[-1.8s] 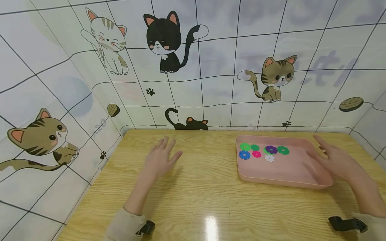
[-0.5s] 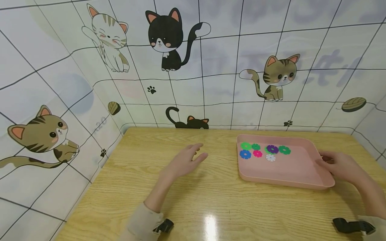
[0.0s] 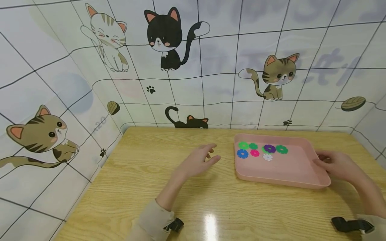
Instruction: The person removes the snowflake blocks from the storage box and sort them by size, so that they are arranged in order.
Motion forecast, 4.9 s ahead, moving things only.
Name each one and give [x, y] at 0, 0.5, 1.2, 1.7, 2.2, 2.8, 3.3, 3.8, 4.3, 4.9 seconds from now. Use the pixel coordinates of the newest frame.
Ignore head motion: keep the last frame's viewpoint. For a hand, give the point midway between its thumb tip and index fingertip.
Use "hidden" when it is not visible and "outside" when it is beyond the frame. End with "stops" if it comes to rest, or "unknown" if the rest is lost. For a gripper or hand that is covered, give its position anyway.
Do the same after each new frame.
small white snowflake block: [268, 157] [268, 157] [268, 157] [268, 157] [262, 157] [263, 159] [264, 160] [257, 153] [245, 144] [230, 140]
left hand: [221, 151] [237, 155] [257, 158] [263, 157] [265, 156] [265, 159] [267, 160] [258, 152] [246, 144] [230, 140]
right hand: [315, 157] [312, 158] [307, 158] stops

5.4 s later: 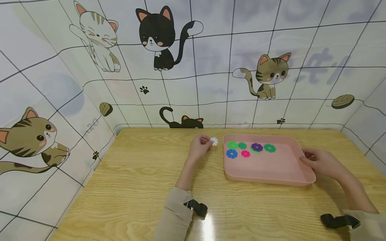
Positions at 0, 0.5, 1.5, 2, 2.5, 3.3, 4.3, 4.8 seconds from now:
left hand: [214, 142] [212, 144] [212, 146] [214, 143] [219, 138] [234, 140] [251, 150] [252, 151]

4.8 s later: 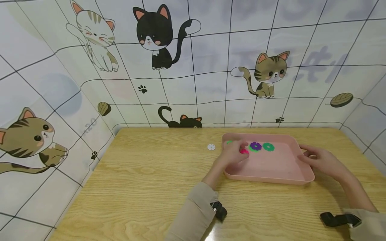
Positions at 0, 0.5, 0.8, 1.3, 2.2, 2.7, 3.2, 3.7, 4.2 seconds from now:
small pink snowflake block: [244, 152] [246, 157] [247, 153] [247, 148] [229, 140] [218, 138] [207, 140] [203, 145] [202, 146]
left hand: [251, 150] [250, 156] [251, 155] [252, 147] [233, 138] [221, 137] [209, 139] [205, 145] [204, 145]

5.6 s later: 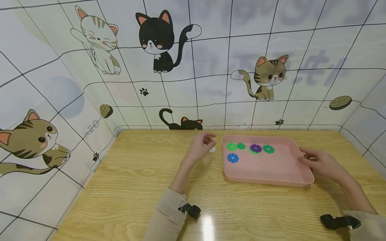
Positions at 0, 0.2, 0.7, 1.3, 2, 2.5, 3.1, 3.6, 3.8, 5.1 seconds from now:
small dark green snowflake block: [241, 146] [241, 146] [241, 146] [241, 146] [243, 147] [246, 153] [249, 152] [249, 151] [245, 151] [203, 144]
left hand: [218, 140] [225, 142] [243, 149] [250, 149] [249, 147] [249, 152] [253, 153] [251, 152] [248, 152] [206, 145]

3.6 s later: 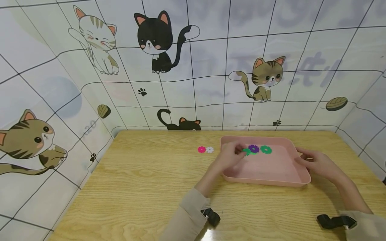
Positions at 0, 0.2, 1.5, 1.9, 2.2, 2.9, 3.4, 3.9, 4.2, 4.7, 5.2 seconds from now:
small dark green snowflake block: [247, 151] [243, 151] [201, 145] [193, 148] stops
left hand: [249, 152] [245, 153] [204, 145] [195, 147] [193, 148] [194, 148] [193, 146] [203, 143] [214, 144] [232, 148] [244, 152]

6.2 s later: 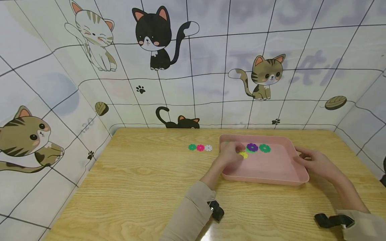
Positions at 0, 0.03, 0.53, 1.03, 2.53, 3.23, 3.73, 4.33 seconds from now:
small yellow snowflake block: [244, 155] [244, 155] [245, 159] [248, 154] [218, 145] [192, 142] [184, 145] [185, 145]
left hand: [246, 154] [246, 154] [249, 159] [251, 153] [220, 143] [194, 141] [185, 144] [185, 145]

